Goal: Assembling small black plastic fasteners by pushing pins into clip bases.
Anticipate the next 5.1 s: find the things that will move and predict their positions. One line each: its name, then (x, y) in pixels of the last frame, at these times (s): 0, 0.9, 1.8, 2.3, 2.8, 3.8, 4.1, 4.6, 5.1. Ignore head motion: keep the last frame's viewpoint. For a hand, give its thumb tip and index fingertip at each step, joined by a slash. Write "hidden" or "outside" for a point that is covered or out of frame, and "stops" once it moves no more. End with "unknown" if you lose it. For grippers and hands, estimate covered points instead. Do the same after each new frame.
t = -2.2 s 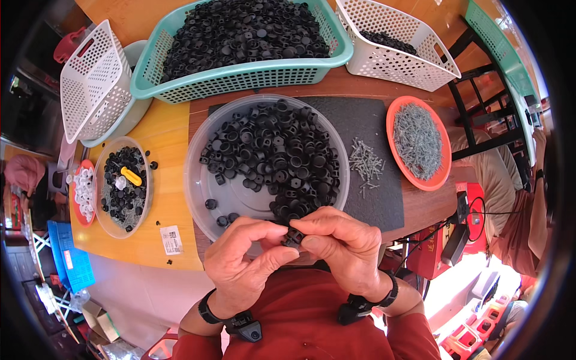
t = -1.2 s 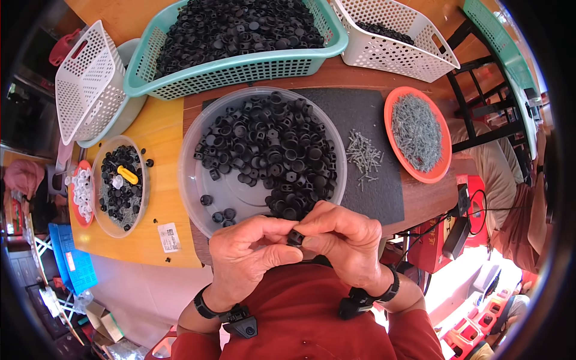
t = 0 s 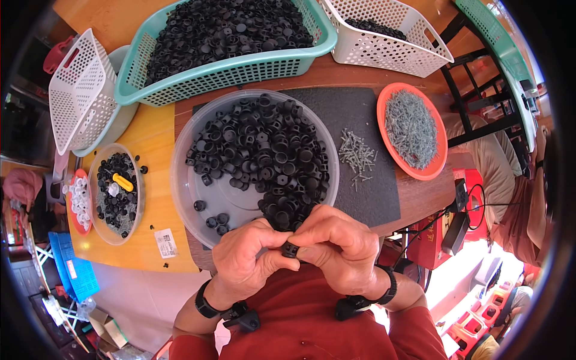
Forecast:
small black plastic plug: hidden hidden (247, 229) (242, 233) (235, 240) (265, 242) (274, 237) stops
left hand: (302, 265)/(283, 237) (250, 227)/(242, 201) (242, 238)/(239, 230) (246, 236)/(239, 221) (229, 244)/(227, 227) (264, 251)/(260, 230) (275, 245)/(269, 226) (273, 242)/(266, 223) (270, 248)/(272, 226)
right hand: (297, 248)/(297, 241) (331, 199)/(341, 178) (403, 18)/(407, 9) (268, 249)/(261, 219) (261, 232)/(253, 214) (298, 237)/(302, 223) (359, 199)/(364, 193) (359, 192)/(365, 193) (359, 203)/(362, 192)

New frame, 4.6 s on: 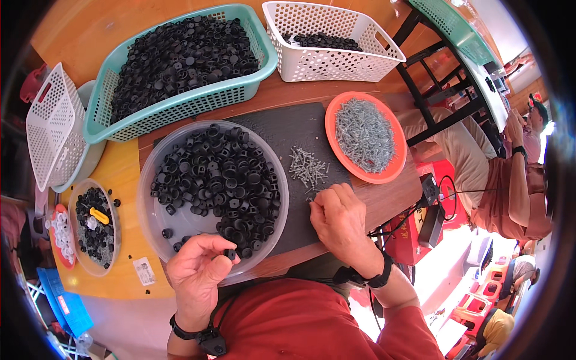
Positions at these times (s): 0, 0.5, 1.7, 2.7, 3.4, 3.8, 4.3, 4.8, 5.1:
small black plastic plug: (229, 254) (231, 257) (239, 260) (190, 252) (175, 253) (208, 261) (219, 259) stops
small metal pin: hidden hidden (245, 260) (198, 252) (182, 252) (216, 259) hidden hidden hidden
round black plastic clip base: hidden hidden hidden hidden (204, 239) (227, 252) stops
left hand: (228, 261)/(225, 245) (227, 267)/(229, 246) (231, 267)/(237, 247) (184, 259)/(191, 242) (169, 261)/(172, 244) (208, 269)/(202, 249) (225, 267)/(210, 251) stops
right hand: (316, 205)/(321, 205) (316, 215)/(316, 205) (250, 265)/(254, 255) (230, 256)/(220, 240) (215, 246)/(203, 233) (235, 260)/(224, 239) (242, 257)/(228, 237) (239, 258)/(226, 238) (239, 260)/(224, 241)

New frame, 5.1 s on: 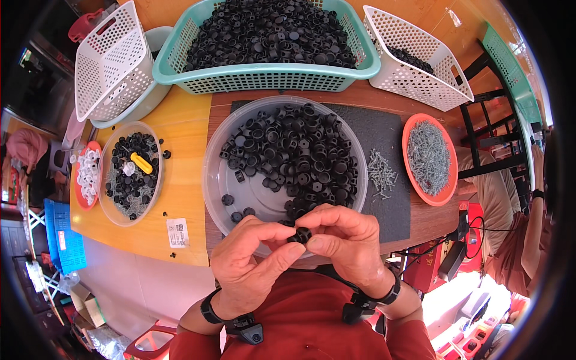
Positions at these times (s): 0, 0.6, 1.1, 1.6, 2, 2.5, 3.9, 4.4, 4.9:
round black plastic clip base: (302, 235) (304, 237) (305, 238) (307, 239) (307, 238) (309, 239) (313, 245) (310, 255) (317, 256)
left hand: (300, 248)/(288, 231) (303, 255)/(288, 228) (308, 256)/(291, 224) (306, 253)/(297, 224) (308, 252)/(300, 226) (314, 250)/(304, 226) (318, 263)/(307, 232) (321, 275)/(308, 242) (323, 273)/(309, 246)
right hand: (309, 244)/(302, 221) (312, 243)/(305, 225) (313, 241)/(312, 230) (314, 243)/(315, 232) (315, 242)/(313, 232) (317, 241)/(316, 232) (321, 244)/(325, 236) (317, 254)/(324, 244) (322, 258)/(325, 246)

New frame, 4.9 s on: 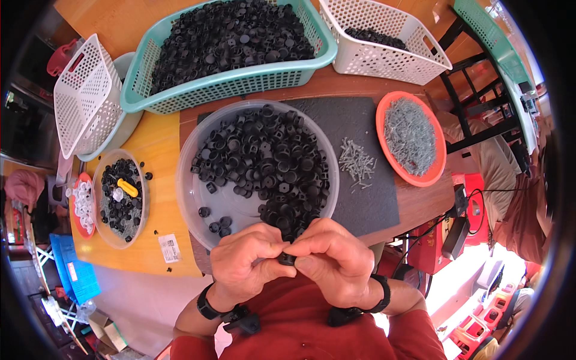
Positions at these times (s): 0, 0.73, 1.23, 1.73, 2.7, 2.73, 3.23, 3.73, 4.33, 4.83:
round black plastic clip base: (287, 258) (400, 94) hidden hidden hidden hidden hidden hidden hidden hidden
small black plastic plug: hidden hidden hidden hidden (244, 234) (249, 236) (269, 251) (269, 247) (278, 246) (280, 245)
left hand: (297, 274)/(279, 249) (183, 213)/(173, 197) (202, 201)/(207, 188) (236, 210)/(235, 195) (254, 245)/(244, 223) (256, 248)/(247, 225) (263, 261)/(267, 239) (250, 243)/(272, 236) (263, 245)/(273, 238) (265, 240)/(279, 233)
right hand: (294, 260)/(291, 249) (393, 103)/(400, 90) (399, 34)/(399, 22) (403, 74)/(401, 64) (349, 208)/(347, 196) (337, 220)/(335, 208) (278, 261)/(275, 243) (285, 258)/(288, 240) (285, 256)/(289, 236) (289, 253)/(294, 234)

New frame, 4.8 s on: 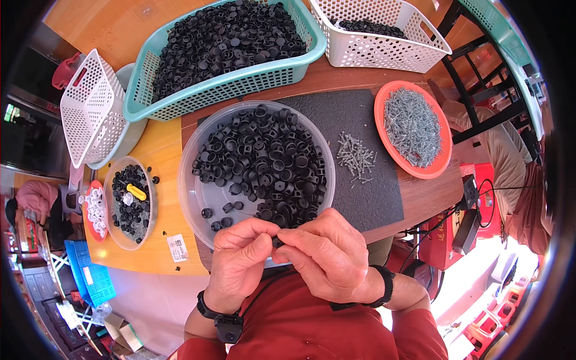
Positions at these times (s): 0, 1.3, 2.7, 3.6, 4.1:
small black plastic plug: (277, 242) (275, 250) (183, 249) (193, 253) (177, 229)
left hand: (262, 238)/(277, 230) (284, 258)/(268, 242) (186, 252)/(180, 243) (200, 255)/(197, 251) (182, 230)/(177, 228)
right hand: (288, 250)/(290, 231) (290, 250)/(287, 242) (309, 249)/(300, 240) (322, 236)/(314, 227) (328, 239)/(316, 234)

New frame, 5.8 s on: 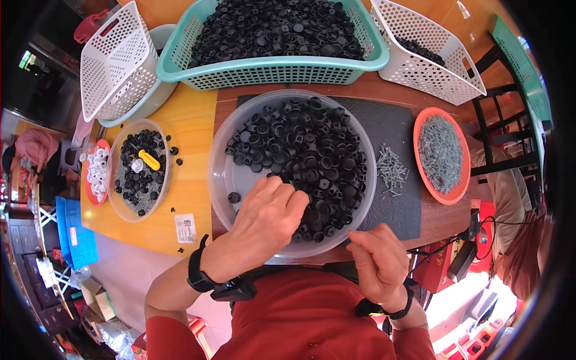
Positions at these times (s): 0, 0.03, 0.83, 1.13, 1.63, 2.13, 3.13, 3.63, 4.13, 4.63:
small black plastic plug: hidden hidden (309, 243) (314, 243) (312, 241) (309, 241) (294, 244) (301, 243) stops
left hand: (289, 213)/(297, 204) (289, 213)/(297, 204) (303, 245)/(302, 232) (307, 244)/(307, 229) (307, 250)/(311, 229) (298, 241)/(304, 226) (292, 248)/(298, 239) stops
right hand: (356, 246)/(358, 232) (355, 246)/(356, 232) (317, 249)/(324, 235) (320, 248)/(329, 232) (317, 247)/(328, 231) (318, 250)/(323, 233) (397, 214)/(402, 206) (396, 203)/(400, 200) (397, 207)/(400, 202) (390, 208)/(390, 203)

